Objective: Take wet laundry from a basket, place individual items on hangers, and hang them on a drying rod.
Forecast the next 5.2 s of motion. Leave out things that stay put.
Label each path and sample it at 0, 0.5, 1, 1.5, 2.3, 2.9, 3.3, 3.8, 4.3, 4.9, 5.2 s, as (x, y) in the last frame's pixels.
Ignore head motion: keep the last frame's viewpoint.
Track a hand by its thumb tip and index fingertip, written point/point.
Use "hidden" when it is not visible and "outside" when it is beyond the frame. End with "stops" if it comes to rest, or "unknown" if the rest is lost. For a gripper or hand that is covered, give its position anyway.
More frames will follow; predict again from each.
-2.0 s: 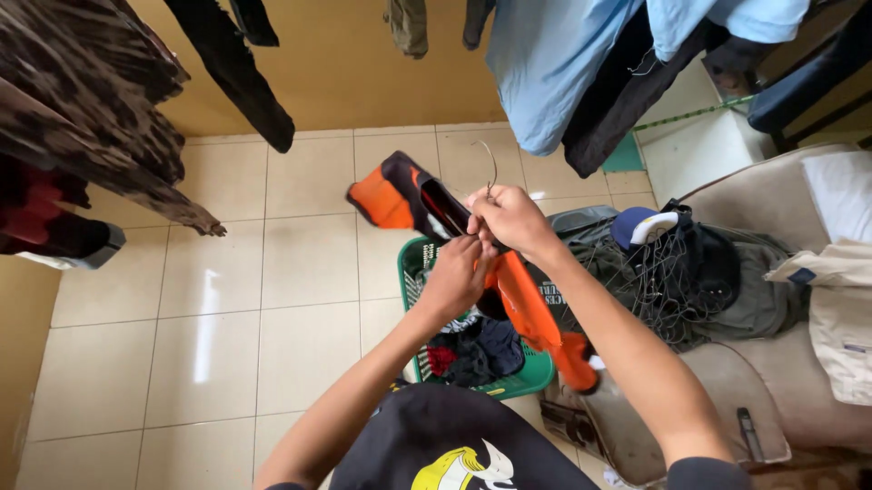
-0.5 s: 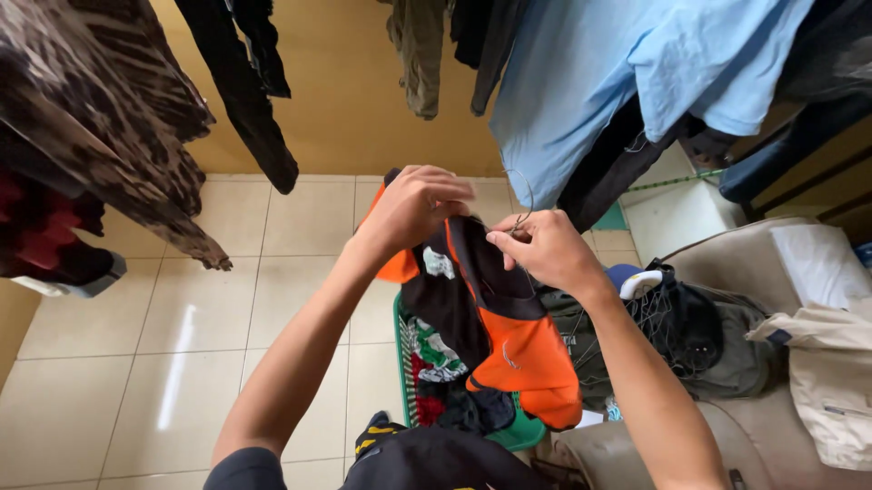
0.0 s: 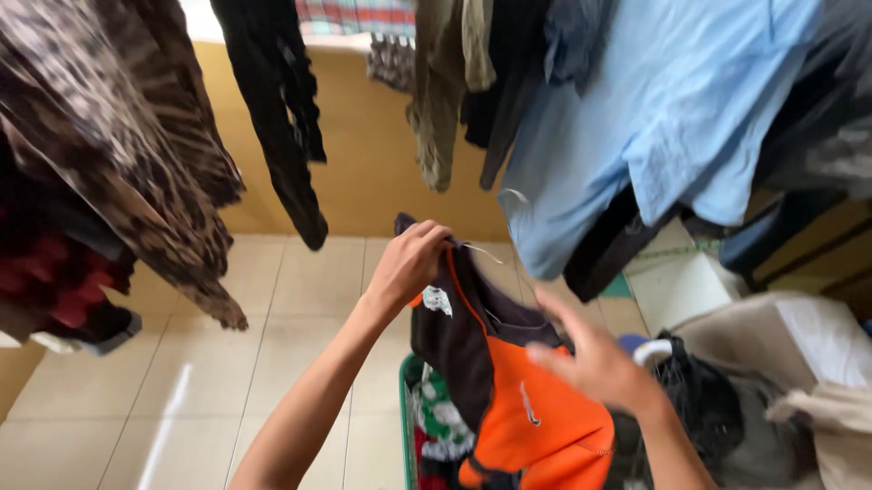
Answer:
orange and black shirt: (504, 374) (464, 324) (405, 234) (380, 138) outside (391, 7) (306, 99) hidden hidden hidden hidden
silver wire hanger: (501, 259) (473, 183) (379, 73) outside outside outside hidden hidden hidden hidden hidden
dark gray shirt: (452, 466) (452, 466) (452, 466) (452, 466) (452, 466) (452, 466) (452, 466) (452, 466) (436, 454) (429, 455) (429, 449)
left hand: (446, 247)/(451, 237) (416, 172)/(421, 163) (355, 230)/(362, 225) (347, 117)/(345, 101) outside (376, 83)/(376, 85) (362, 368)/(357, 366) (396, 450)/(390, 455) (424, 375)/(421, 349) (418, 410)/(409, 402) (418, 436)/(412, 449)
right hand: (533, 345)/(540, 290) (504, 332)/(501, 289) (401, 207)/(396, 172) (354, 50)/(347, 12) outside (380, 25)/(395, 13) (415, 407)/(415, 410) (430, 489)/outside (444, 459)/(448, 456) (442, 475)/(439, 474) (433, 455)/(440, 451)

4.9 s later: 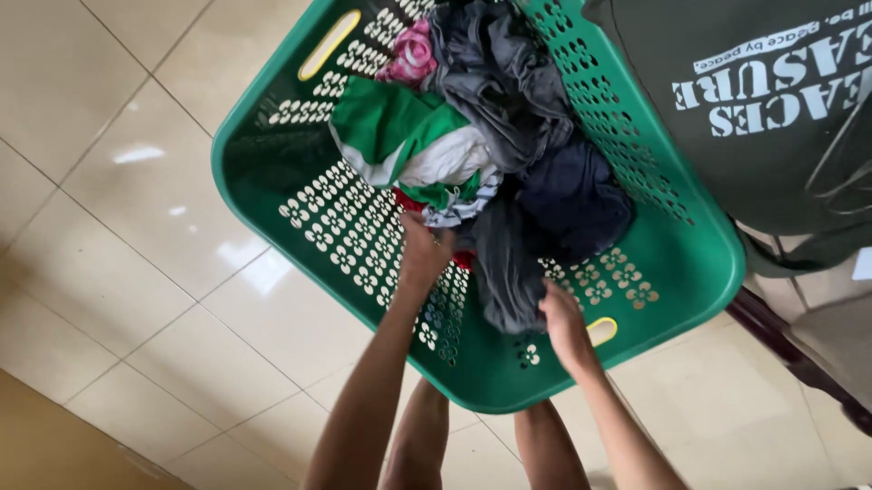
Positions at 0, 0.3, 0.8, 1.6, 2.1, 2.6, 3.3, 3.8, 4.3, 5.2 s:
dark gray shirt: (508, 272) (511, 364) (466, 342) (540, 417) (535, 373) outside outside (455, 483) (523, 325) (534, 319)
left hand: (448, 231)/(426, 221) (476, 324)/(480, 329) (486, 475)/(488, 452) (470, 353)/(481, 368) (534, 486)/(557, 452) outside outside outside (511, 482)/(495, 445) (573, 432)/(556, 388)
right hand: (546, 301)/(539, 290) (533, 469)/(536, 384) (521, 386)/(515, 353) outside outside (679, 443)/(621, 405) outside (517, 480)/(533, 424) (673, 269)/(727, 218) (854, 116)/outside

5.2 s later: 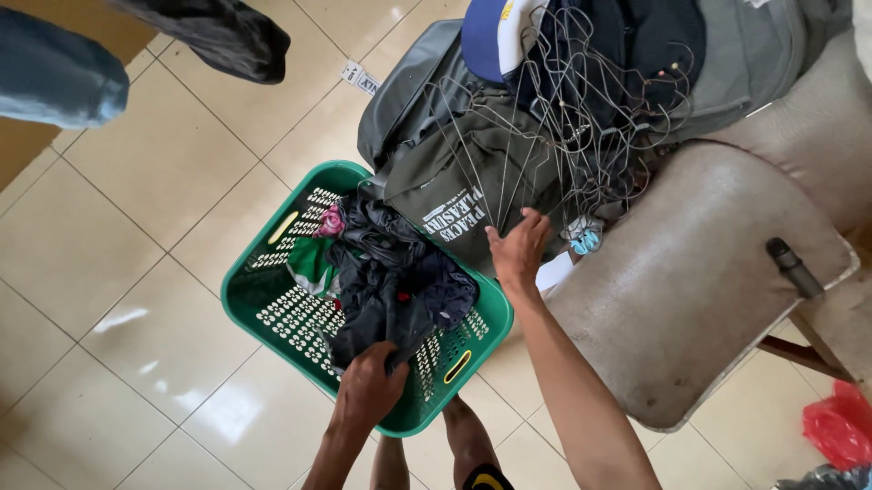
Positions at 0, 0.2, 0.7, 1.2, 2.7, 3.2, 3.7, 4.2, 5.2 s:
dark gray shirt: (379, 316) (381, 316) (374, 319) (376, 320) (368, 303) (330, 432) outside outside hidden
dark wire hanger with beige tip: hidden hidden hidden (536, 153) (584, 207) (486, 337) outside (364, 399) hidden
left hand: (401, 363)/(394, 347) (403, 367)/(396, 349) (401, 370)/(396, 355) (404, 368)/(397, 353) (385, 340)/(376, 329) (286, 436)/(287, 406) unknown
right hand: (489, 229)/(525, 210) (495, 233)/(528, 214) (507, 207)/(531, 193) (529, 153)/(536, 148) (634, 186)/(612, 193) (582, 225)/(559, 255) unknown

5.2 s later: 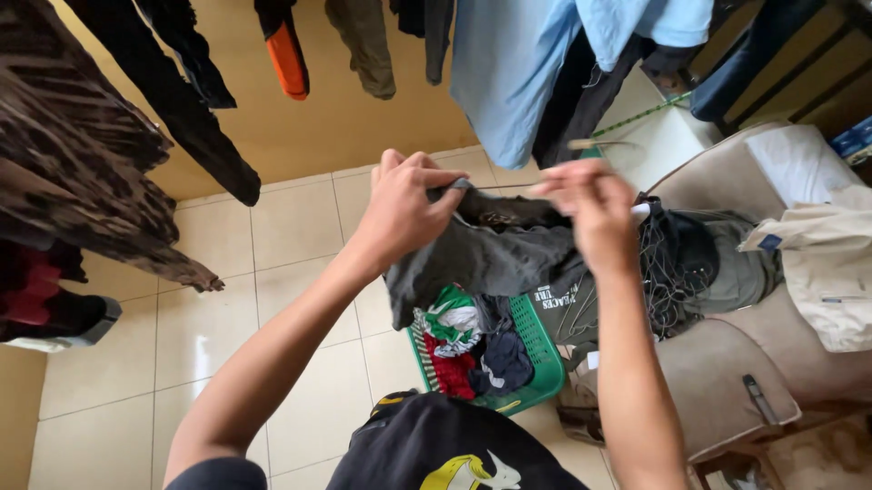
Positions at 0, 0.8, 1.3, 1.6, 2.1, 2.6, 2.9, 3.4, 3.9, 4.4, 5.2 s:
dark gray shirt: (477, 252) (452, 252) (505, 264) (488, 247) (485, 255) (510, 268) (521, 257) (543, 268) (507, 240) (523, 253) (485, 86)
dark wire hanger with beige tip: (565, 180) (560, 172) (540, 171) (552, 172) (529, 150) (532, 156) (568, 145) (589, 127) (552, 105) (550, 100) outside
left hand: (460, 189)/(463, 177) (340, 185)/(349, 164) (444, 179)/(450, 167) (451, 150)/(456, 137) (561, 270)/(557, 261) (497, 197)/(497, 184) (434, 140)/(440, 117) (503, 192)/(491, 184) (608, 321)/(583, 329) (536, 149)/(552, 142) outside
right hand: (571, 173)/(551, 182) (588, 152)/(564, 159) (536, 152)/(516, 156) (546, 162)/(522, 158) (514, 132)/(496, 132) (523, 139)/(504, 139) (574, 123)/(546, 130) (600, 104)/(568, 109) (550, 78)/(528, 85) (530, 109)/(531, 85) outside

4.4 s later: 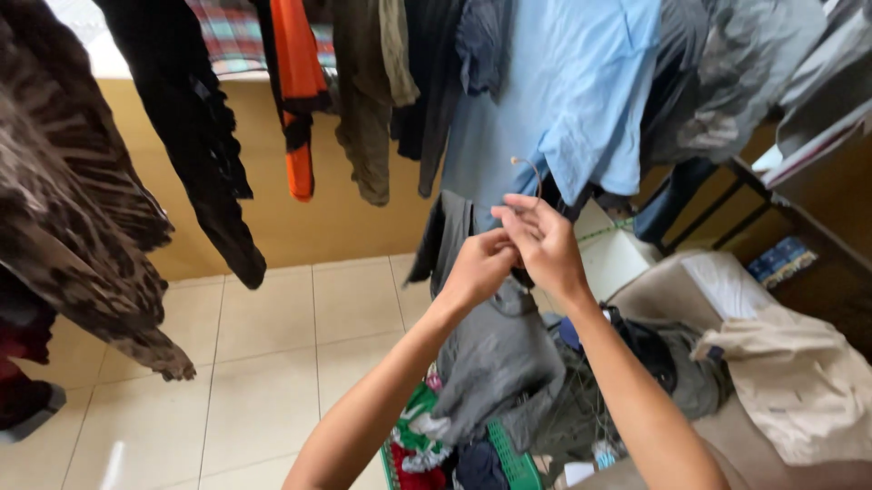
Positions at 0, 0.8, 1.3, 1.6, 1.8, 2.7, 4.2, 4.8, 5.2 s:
dark gray shirt: (490, 340) (457, 192) (463, 74) (470, 110) (344, 308) stops
dark wire hanger with beige tip: (525, 211) outside outside hidden hidden hidden hidden hidden hidden
navy blue shirt: (480, 465) (480, 465) (480, 465) (480, 465) (480, 465) outside outside outside outside
left hand: (512, 248)/(525, 243) (511, 104)/(492, 53) (444, 132)/(449, 124) (444, 197)/(445, 195) (416, 319)/(416, 320) (375, 458)/(373, 430) outside/(408, 478) outside outside/(425, 471)
right hand: (510, 217)/(508, 199) (538, 90)/(546, 67) outside (502, 2)/outside unknown

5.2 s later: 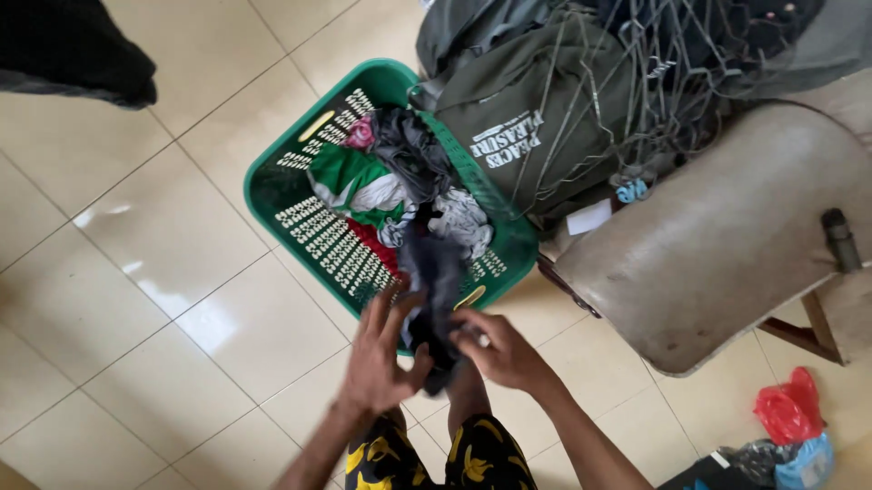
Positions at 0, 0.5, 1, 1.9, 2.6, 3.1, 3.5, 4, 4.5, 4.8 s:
navy blue shirt: (433, 299) (440, 262) (425, 237) (432, 238) (420, 251) (439, 222) (432, 276) (306, 477) outside hidden
gray wire hanger: hidden hidden (592, 120) (590, 125) (601, 78) (547, 120) (502, 185) (430, 226) (485, 305) hidden
left hand: (424, 355)/(428, 309) (425, 307)/(426, 300) (419, 313)/(417, 282) (422, 307)/(427, 286) (418, 318)/(422, 298) (423, 257)/(417, 256) (395, 267)/(395, 271) outside/(221, 464) unknown
right hand: (458, 333)/(458, 316) (508, 283)/(502, 259) (580, 142)/(584, 160) (593, 154)/(597, 160) (640, 83)/(645, 88) (606, 115)/(583, 111) (573, 144)/(552, 160) (493, 176)/(482, 176) (558, 289)/(524, 262) unknown

